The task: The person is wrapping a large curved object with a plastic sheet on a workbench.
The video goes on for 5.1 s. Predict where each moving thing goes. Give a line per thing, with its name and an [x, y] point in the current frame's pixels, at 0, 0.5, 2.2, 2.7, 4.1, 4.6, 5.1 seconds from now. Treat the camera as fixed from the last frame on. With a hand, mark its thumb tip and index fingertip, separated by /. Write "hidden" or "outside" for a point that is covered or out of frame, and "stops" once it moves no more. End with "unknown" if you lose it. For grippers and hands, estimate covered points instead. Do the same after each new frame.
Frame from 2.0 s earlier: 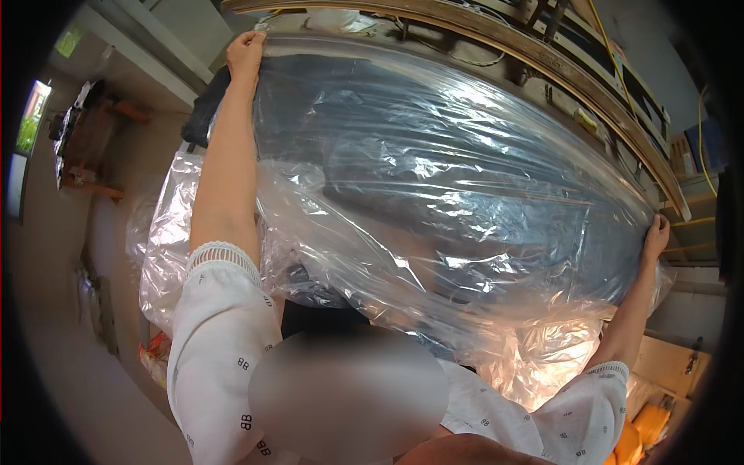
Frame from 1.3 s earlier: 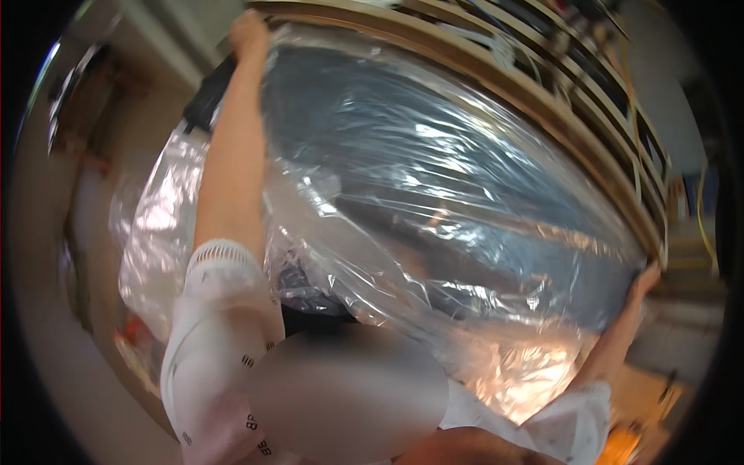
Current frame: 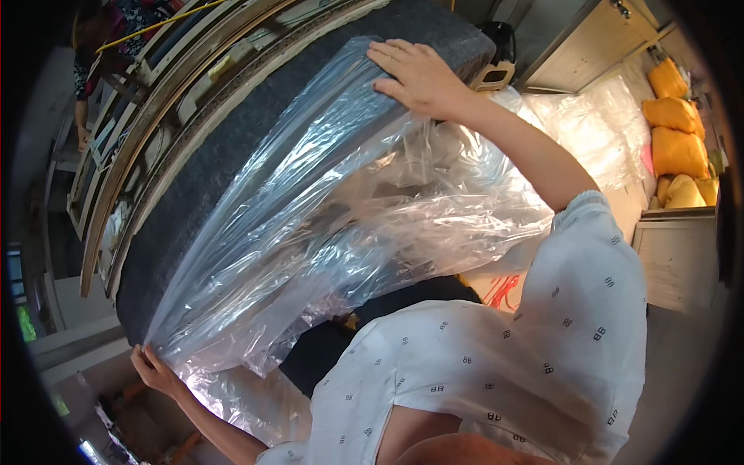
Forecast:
large clear plastic sheet: [325, 209] [326, 218] [267, 207] [262, 251] [210, 335] [223, 306] [240, 311]
left hand: [145, 350]/[142, 349] [227, 379]/[225, 378] [116, 270]/[119, 272] [175, 180]/[168, 181] [204, 383]/[191, 375] [307, 329]/[290, 316] [254, 343]/[226, 339]
right hand: [381, 82]/[378, 52] [357, 41]/[356, 35] [345, 29]/[359, 26] [333, 58]/[319, 35] [206, 222]/[200, 209] [230, 323]/[213, 297] [262, 343]/[253, 334]

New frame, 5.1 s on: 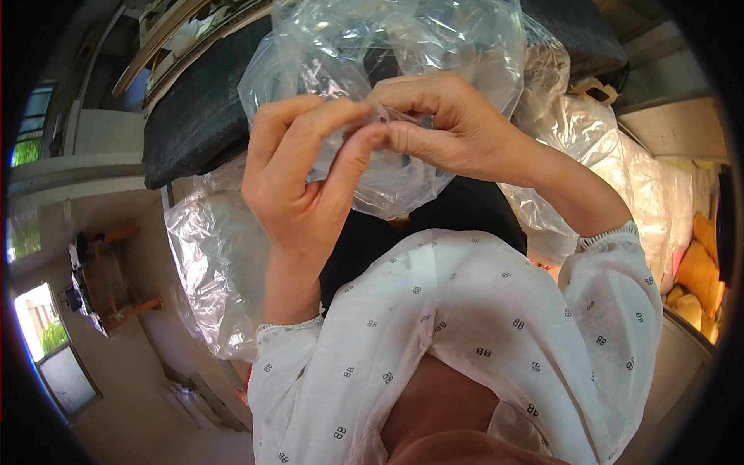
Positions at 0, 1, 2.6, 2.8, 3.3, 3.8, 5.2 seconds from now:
large clear plastic sheet: [389, 87] [346, 137] [471, 66] [458, 96] [374, 112] [391, 102] [414, 143]
left hand: [375, 135]/[354, 106] [324, 177]/[310, 167] [154, 146]/[150, 148] [138, 170]/[134, 174] [148, 123]/[151, 124] [142, 120]/[143, 119] [148, 133]/[147, 133]
right hand: [383, 142]/[369, 133] [362, 193]/[344, 172] [626, 26]/[632, 17] [585, 13]/[586, 2] outside [349, 201]/[336, 170] [671, 144]/[663, 144]

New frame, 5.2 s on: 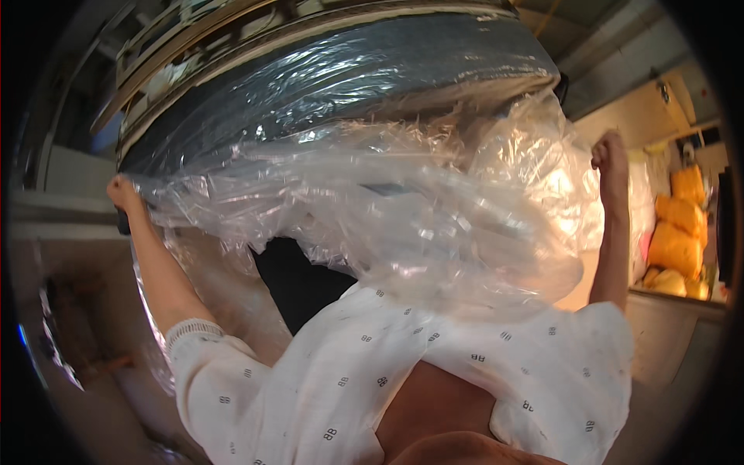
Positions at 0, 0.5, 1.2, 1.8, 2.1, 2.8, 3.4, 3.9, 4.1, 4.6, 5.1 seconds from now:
large clear plastic sheet: [372, 180] [369, 178] [385, 141] [393, 138] [388, 141] [337, 137] [330, 141] [328, 143] [328, 141] [357, 141] [425, 159]
left hand: [120, 175]/[119, 176] [121, 175]/[119, 179] [108, 203]/[105, 206] [115, 200]/[111, 204] [92, 234]/[91, 236] [109, 180]/[108, 180] [132, 127]/[128, 132] [116, 146]/[122, 148] [115, 140]/[124, 147] [83, 217]/[77, 223] [428, 69]/[422, 73]
right hand: [608, 138]/[600, 140] [524, 179]/[508, 172] [505, 73]/[503, 55] [492, 30]/[495, 31] [482, 27]/[486, 27] outside [507, 6]/[513, 7] [519, 4]/[523, 7] [520, 2]/[522, 8] [477, 32]/[484, 42] [488, 72]/[491, 72]

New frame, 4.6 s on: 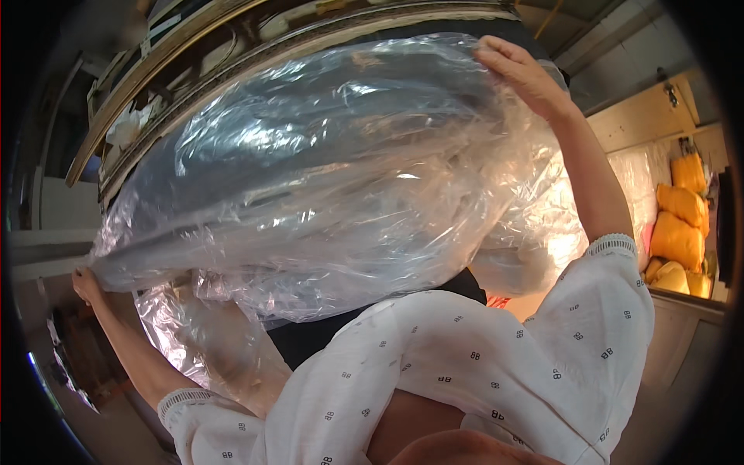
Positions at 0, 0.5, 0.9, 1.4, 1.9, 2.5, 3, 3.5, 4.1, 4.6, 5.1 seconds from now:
large clear plastic sheet: [343, 186] [414, 228] [423, 229] [463, 244] [417, 173] [325, 211] [311, 218] [255, 251] [385, 245] [401, 186] [399, 192]
left hand: [81, 265]/[76, 270] [416, 125]/[409, 128] [110, 294]/[108, 285] [119, 222]/[118, 219] [114, 254]/[117, 256] [126, 205]/[123, 208] [120, 203]/[123, 199] [122, 195]/[122, 198] [127, 193]/[126, 195] [119, 229]/[117, 228] [116, 232]/[113, 232]
right hand: [478, 54]/[487, 66] [492, 118]/[495, 114] [511, 167]/[517, 160] [625, 203]/[627, 203] [515, 58]/[517, 38] [504, 10]/[504, 2] [172, 241]/[160, 222] [285, 268]/[285, 256] [691, 199]/[687, 186] [541, 112]/[542, 88] [520, 96]/[523, 82]

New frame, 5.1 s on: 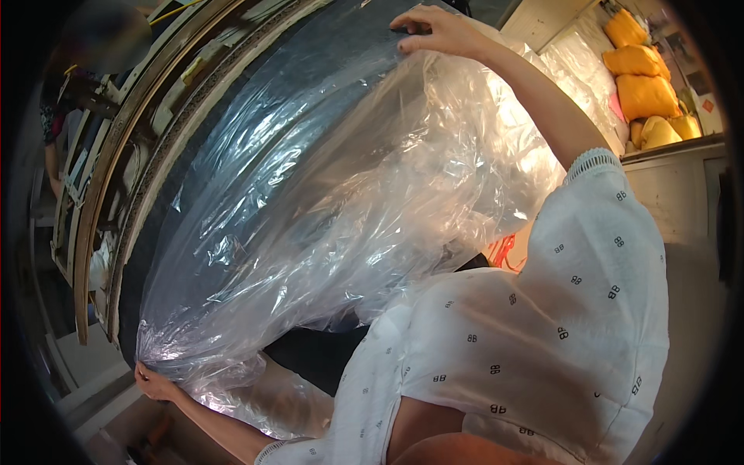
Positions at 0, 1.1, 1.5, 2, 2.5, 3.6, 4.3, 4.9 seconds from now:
large clear plastic sheet: [343, 203] [315, 200] [302, 204] [283, 194] [279, 181] [333, 190] [376, 207] [349, 177]
left hand: [138, 365]/[136, 366] [154, 427]/[150, 422] [154, 428]/[150, 422] [112, 333]/[112, 332] [109, 332]/[114, 339] [155, 175]/[133, 152] [149, 308]/[154, 309] [161, 388]/[166, 388]
right hand: [406, 46]/[403, 31] [330, 18]/[331, 8] outside outside outside [362, 34]/[377, 43] [543, 74]/[541, 71] [401, 9]/outside

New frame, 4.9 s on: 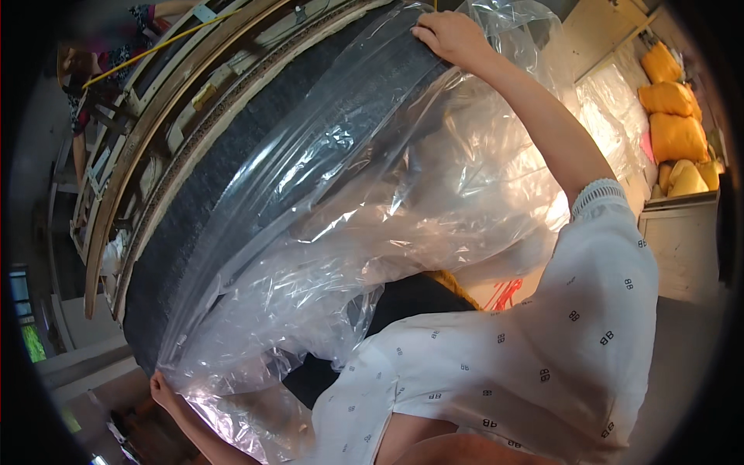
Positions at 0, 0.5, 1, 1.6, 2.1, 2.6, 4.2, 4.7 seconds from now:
large clear plastic sheet: [349, 215] [296, 259] [316, 233] [327, 232] [312, 268] [308, 228] [288, 264] [282, 269]
left hand: [156, 372]/[161, 373] [140, 309]/[140, 312] [134, 301]/[135, 303] [130, 308]/[131, 310] [134, 313]/[135, 315] [138, 319]/[139, 318] [140, 428]/[140, 426] [168, 453]/[165, 450]
right hand: [415, 43]/[415, 25] outside [247, 334]/[210, 338] [472, 229]/[476, 233] [551, 87]/[526, 83] [470, 26]/outside [324, 146]/[308, 108] [299, 113]/[289, 91]

